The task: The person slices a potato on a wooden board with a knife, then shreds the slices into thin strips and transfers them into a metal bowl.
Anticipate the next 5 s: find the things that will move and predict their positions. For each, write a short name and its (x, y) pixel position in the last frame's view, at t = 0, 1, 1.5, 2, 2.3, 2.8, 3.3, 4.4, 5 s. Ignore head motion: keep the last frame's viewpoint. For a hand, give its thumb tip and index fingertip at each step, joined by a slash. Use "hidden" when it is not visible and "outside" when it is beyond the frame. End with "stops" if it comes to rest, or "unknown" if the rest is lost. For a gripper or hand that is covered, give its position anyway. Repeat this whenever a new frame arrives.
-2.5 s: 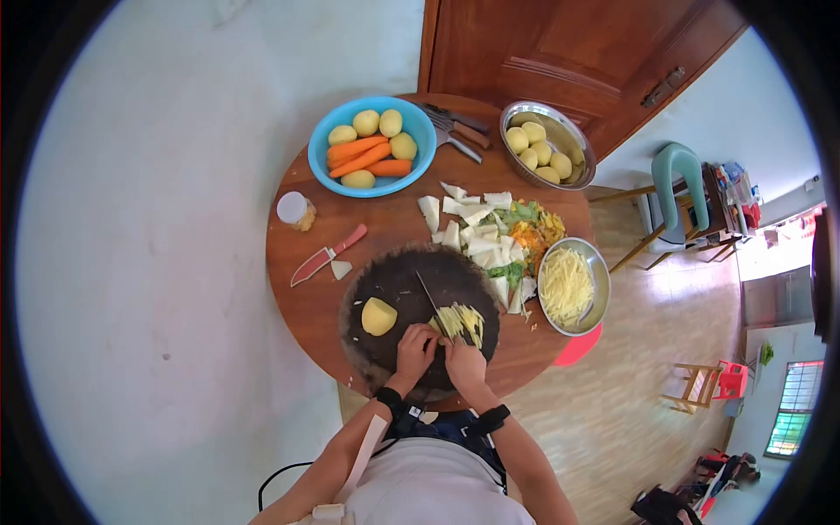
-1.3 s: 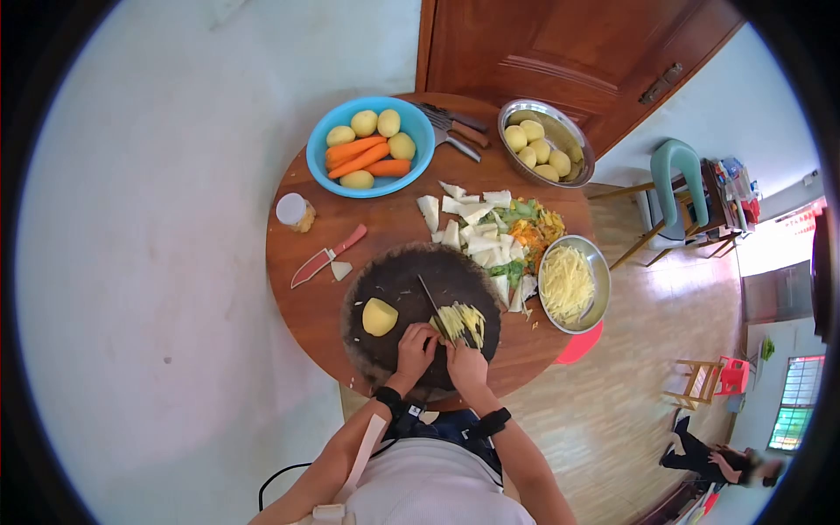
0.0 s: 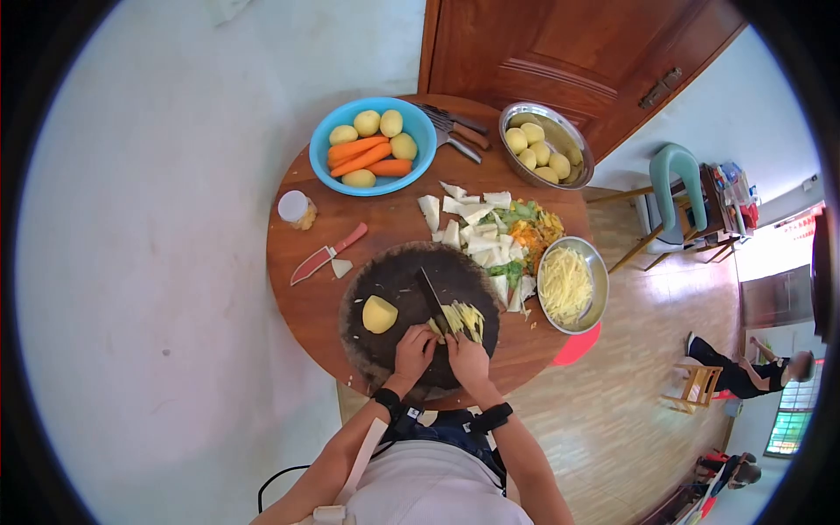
steel cleaver: (438, 311) (441, 317) (440, 329) (439, 330) (442, 324) (440, 326) (438, 322) (436, 308) (443, 322)
right hand: (449, 337)/(456, 343) (449, 345)/(456, 354) (451, 356)/(459, 364) (451, 355)/(457, 362) (455, 355)/(461, 361) (454, 358)/(458, 365) (449, 352)/(456, 359) (445, 335)/(451, 342) (455, 354)/(458, 356)

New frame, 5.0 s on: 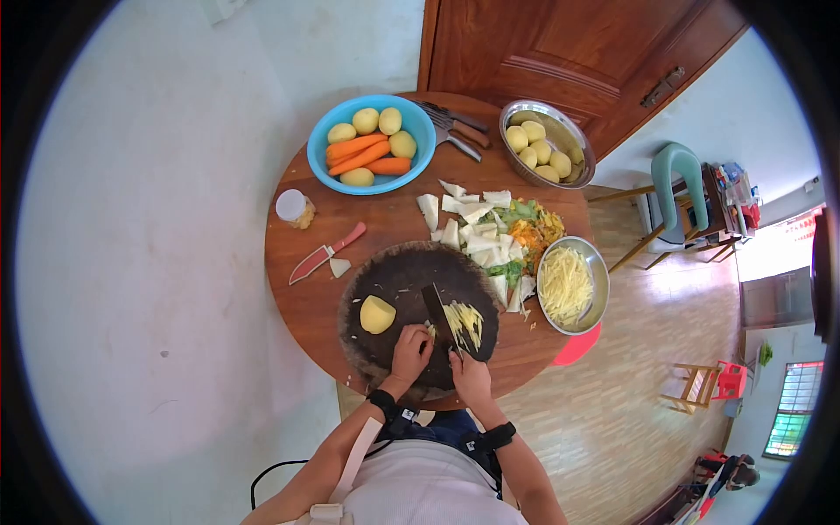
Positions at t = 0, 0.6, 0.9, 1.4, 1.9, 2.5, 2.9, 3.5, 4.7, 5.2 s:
steel cleaver: (441, 323) (449, 323) (447, 325) (447, 327) (439, 327) (440, 328) (436, 329) (439, 330) (432, 340) (425, 337)
left hand: (430, 341)/(427, 338) (434, 345)/(432, 332) (432, 339)/(424, 331) (435, 343)/(424, 337) (440, 349)/(431, 346) (437, 354)/(435, 349) (437, 351)/(437, 346) (435, 348)/(434, 344) (430, 357)/(426, 355) (429, 357)/(427, 352)

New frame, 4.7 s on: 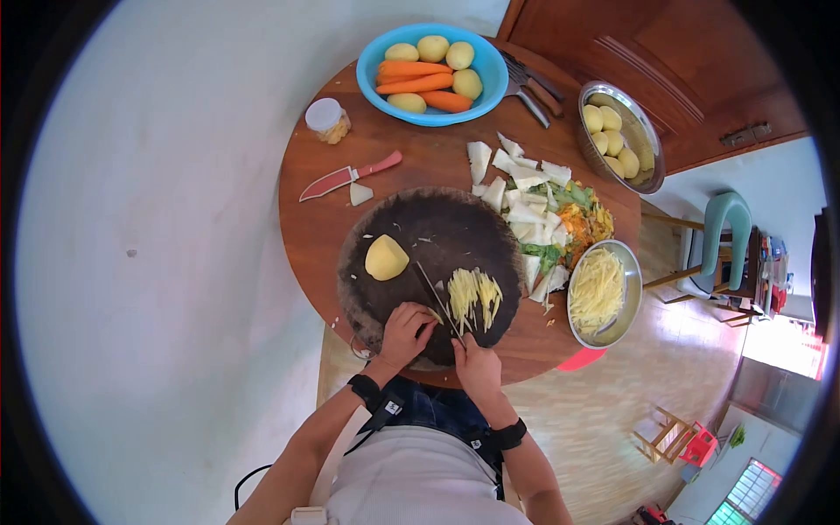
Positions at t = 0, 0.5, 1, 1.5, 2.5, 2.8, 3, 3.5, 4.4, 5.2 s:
steel cleaver: (441, 306) (435, 300) (439, 302) (475, 288) (481, 293) (527, 293) (531, 308) (465, 305) (626, 324) (644, 324)
bunch of potato slices cut into strips: (472, 298) (472, 298) (472, 298) (472, 298) (473, 300) (473, 300) (478, 301) (458, 297) (616, 295) hidden
left hand: (433, 325)/(430, 321) (432, 324)/(432, 318) (431, 323)/(431, 320) (437, 324)/(435, 319) (450, 265)/(486, 283) (463, 287)/(475, 285) (469, 313)/(478, 288) (477, 314)/(470, 280) (635, 288)/(635, 283) (620, 302)/(626, 295)
right hand: (456, 342)/(463, 348) (448, 336)/(457, 344) (451, 339)/(458, 346) (471, 327)/(466, 336) (486, 320)/(482, 337) (524, 314)/(514, 329) (524, 330)/(519, 343) (455, 335)/(448, 356) (617, 343)/(605, 362) (634, 345)/(623, 361)

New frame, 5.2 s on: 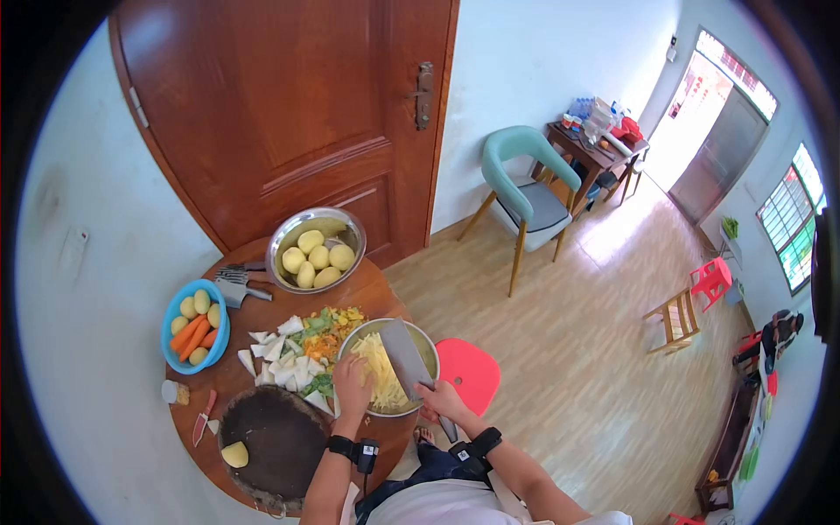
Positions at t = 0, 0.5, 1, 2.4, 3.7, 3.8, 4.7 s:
steel cleaver: (411, 365) (302, 422) (283, 444) (263, 471) (277, 466) (273, 465) (267, 478)
peeled potato half: (235, 454) (240, 451) (257, 456) (270, 472) (274, 472) (272, 471) (271, 466)
left hand: (369, 374)/(366, 366) (238, 450)/(226, 444) (257, 473)/(241, 453) (264, 474)/(256, 475) (270, 475)/(265, 476) (268, 472)/(263, 474) (268, 473)/(273, 477)
right hand: (416, 387)/(425, 404) (313, 445)/(327, 445) (302, 461)/(312, 456) (282, 487)/(286, 481) (301, 480)/(305, 475) (298, 475)/(301, 473) (294, 488)/(295, 486)

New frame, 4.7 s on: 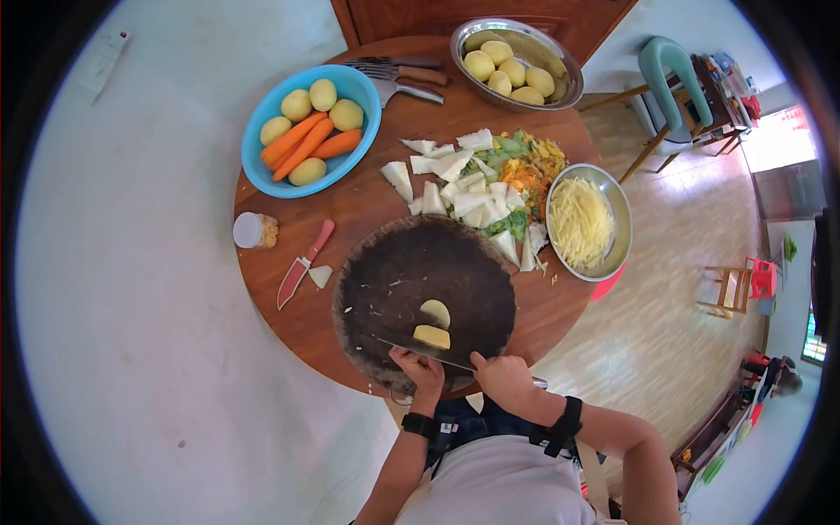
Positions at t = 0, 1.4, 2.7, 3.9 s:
steel cleaver: (433, 358) (421, 326) (462, 291) (468, 305)
peeled potato half: (432, 337) (431, 344) (381, 318) (381, 318)
left hand: (435, 350)/(428, 353) (428, 348)/(422, 353) (450, 336)/(440, 304) (445, 340)/(427, 323)
right hand: (479, 372)/(481, 368) (458, 345)/(461, 342) (481, 334)/(484, 317) (495, 341)/(499, 331)

